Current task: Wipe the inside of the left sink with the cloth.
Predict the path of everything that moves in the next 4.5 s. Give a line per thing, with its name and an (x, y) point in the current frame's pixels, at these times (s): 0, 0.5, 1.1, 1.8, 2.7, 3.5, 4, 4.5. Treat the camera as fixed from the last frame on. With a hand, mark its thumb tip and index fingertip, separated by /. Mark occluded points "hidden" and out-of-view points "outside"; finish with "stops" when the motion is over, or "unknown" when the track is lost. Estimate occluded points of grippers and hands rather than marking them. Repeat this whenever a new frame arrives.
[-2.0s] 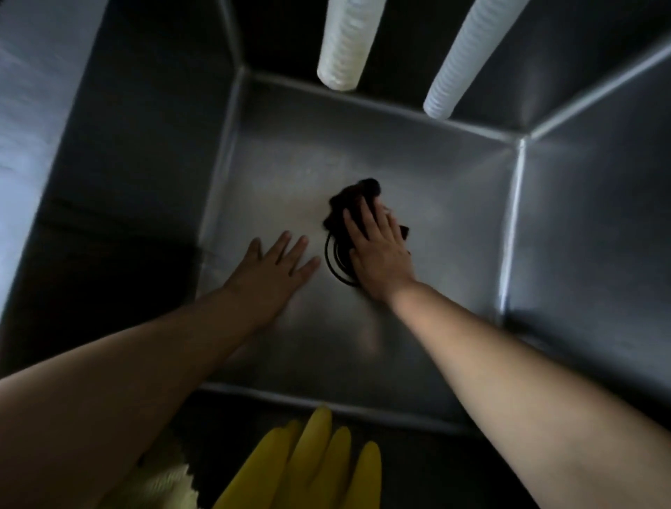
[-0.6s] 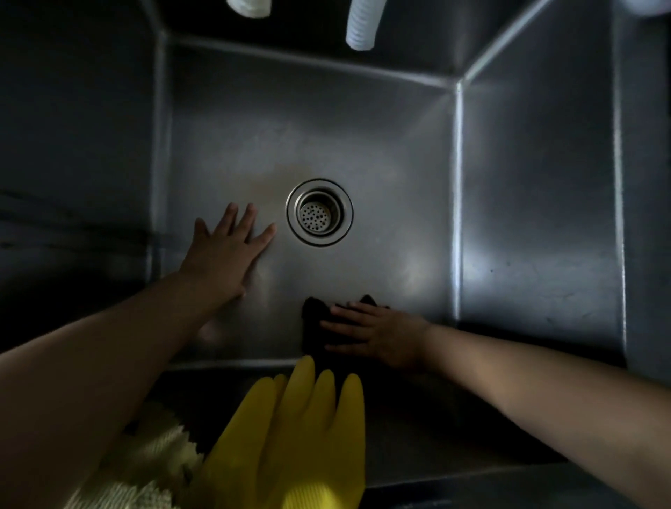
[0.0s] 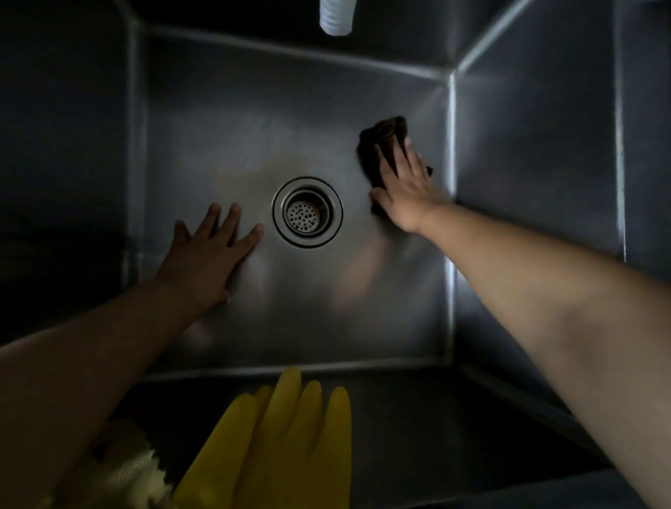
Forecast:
dark brown cloth: (390, 157) (391, 251) (367, 174) (318, 204) (328, 206) (321, 209) (354, 214) (386, 208)
left hand: (229, 297)/(258, 219) (264, 279)/(275, 212) (267, 274)/(287, 205) (266, 265)/(291, 206) (265, 271)/(288, 207) (265, 269)/(290, 203) (262, 269)/(288, 205) (269, 274)/(274, 186)
right hand: (375, 190)/(378, 148) (374, 289)/(377, 242) (364, 196)/(351, 165) (312, 229)/(293, 220) (298, 228)/(299, 205) (302, 225)/(293, 206) (362, 206)/(352, 197) (365, 240)/(373, 203)

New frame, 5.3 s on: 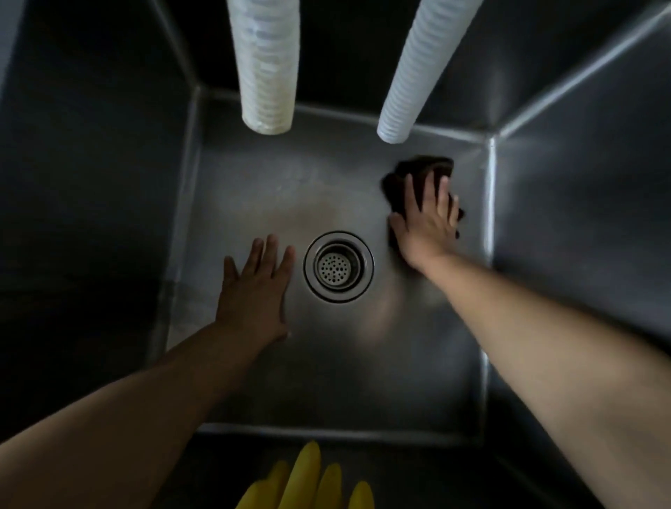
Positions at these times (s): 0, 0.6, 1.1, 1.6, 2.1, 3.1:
dark brown cloth: (421, 191) (416, 165) (434, 150) (304, 123) (442, 205) (385, 189)
left hand: (291, 328)/(290, 240) (294, 326)/(280, 242) (290, 326)/(277, 240) (288, 326)/(277, 242) (277, 326)/(271, 258) (162, 336)/(160, 313)
right hand: (393, 214)/(410, 177) (398, 192)/(411, 154) (415, 140)/(447, 136) (281, 152)/(287, 114) (421, 237)/(429, 196) (370, 222)/(374, 179)

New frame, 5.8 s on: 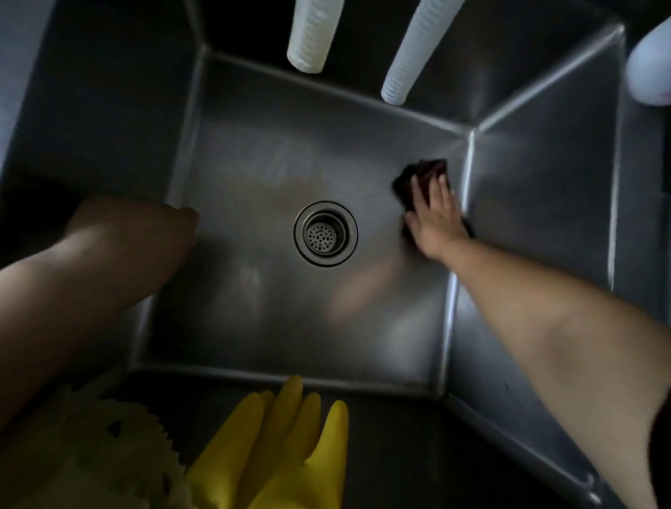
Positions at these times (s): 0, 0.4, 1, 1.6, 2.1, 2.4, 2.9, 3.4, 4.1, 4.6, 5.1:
dark brown cloth: (424, 189) (445, 197) (421, 343) (300, 302) (293, 275) (219, 330) hidden hidden outside outside (46, 92)
right hand: (409, 211)/(419, 175) (439, 229)/(442, 187) (396, 362)/(412, 336) (295, 301)/(303, 277) (286, 271)/(301, 231) (234, 342)/(253, 270) unknown

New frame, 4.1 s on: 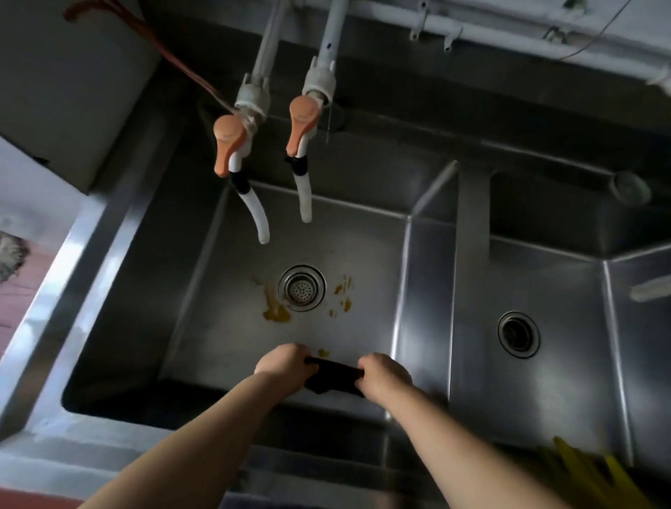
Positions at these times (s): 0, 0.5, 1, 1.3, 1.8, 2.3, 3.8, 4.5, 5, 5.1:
dark brown cloth: (335, 377) (348, 328) (371, 260) (377, 239) (339, 347) (371, 233) (321, 343) (259, 268) (262, 316) (269, 353)
left hand: (314, 363)/(309, 366) (299, 324)/(295, 304) (246, 343)/(239, 291) (240, 348)/(237, 294) (238, 348)/(236, 294) (238, 350)/(236, 294) (235, 349)/(234, 294) (209, 310)/(211, 296) (165, 346)/(172, 325) (142, 348)/(155, 333)
right hand: (360, 377)/(357, 378) (350, 346)/(351, 310) (351, 257)/(367, 238) (358, 240)/(373, 220) (312, 359)/(336, 322) (345, 235)/(365, 211) (309, 370)/(304, 332) (253, 282)/(246, 256) (254, 342)/(242, 310) (260, 381)/(245, 352)

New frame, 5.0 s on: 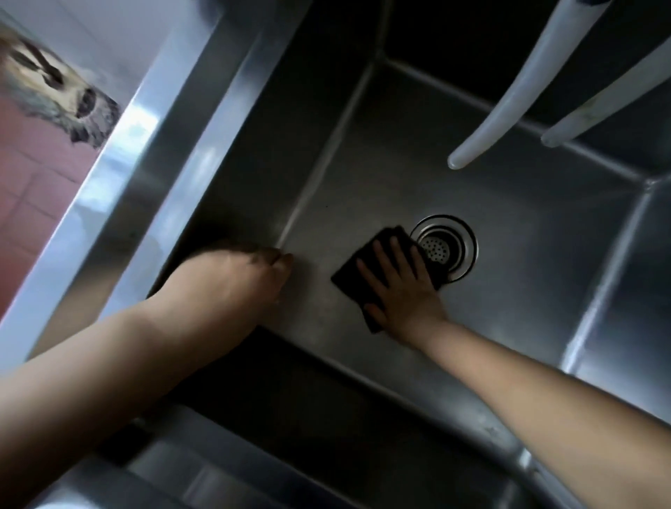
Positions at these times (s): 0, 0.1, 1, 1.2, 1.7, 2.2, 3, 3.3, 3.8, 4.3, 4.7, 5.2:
dark brown cloth: (386, 275) (384, 326) (357, 199) (320, 282) (333, 218) (399, 127) (558, 207) (545, 230) (378, 191) (505, 283) (398, 265) (491, 238)
left hand: (275, 295)/(286, 264) (247, 291)/(264, 271) (249, 285)/(248, 292) (252, 281)/(241, 295) (256, 274)/(244, 289) (253, 271)/(253, 283) (358, 285)/(356, 278) (360, 257)/(353, 239) (354, 243)/(356, 228) (347, 256)/(343, 243) (353, 248)/(349, 246) (340, 247)/(337, 236)
right hand: (366, 305)/(361, 259) (365, 359)/(352, 315) (324, 218)/(327, 176) (289, 311)/(282, 276) (310, 244)/(297, 211) (362, 118)/(367, 90) (532, 202)/(561, 169) (516, 223)/(558, 200) (353, 209)/(358, 169) (474, 285)/(495, 250) (371, 282)/(372, 245) (465, 242)/(488, 205)

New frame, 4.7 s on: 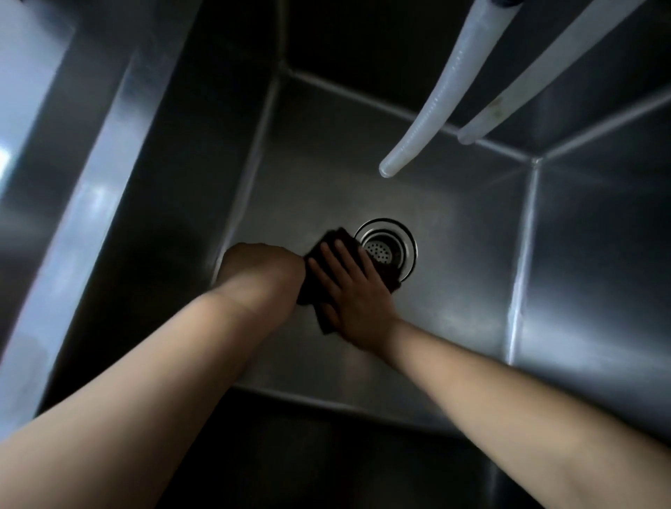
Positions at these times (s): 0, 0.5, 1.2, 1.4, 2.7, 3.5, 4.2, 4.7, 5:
dark brown cloth: (346, 278) (426, 232) (313, 340) (370, 363) (496, 255) (358, 119) (390, 189) (429, 272) (404, 258)
left hand: (298, 273)/(293, 271) (284, 275)/(277, 263) (292, 274)/(284, 257) (291, 282)/(285, 258) (307, 280)/(298, 264) (282, 272)/(282, 255) (302, 274)/(293, 256) (353, 299)/(371, 261) (352, 307)/(372, 250)
right hand: (323, 302)/(315, 262) (404, 240)/(416, 201) (294, 378)/(279, 333) (358, 400)/(338, 356) (461, 244)/(499, 230) (320, 124)/(343, 90) (369, 210)/(366, 174) (395, 292)/(404, 258) (395, 276)/(393, 263)

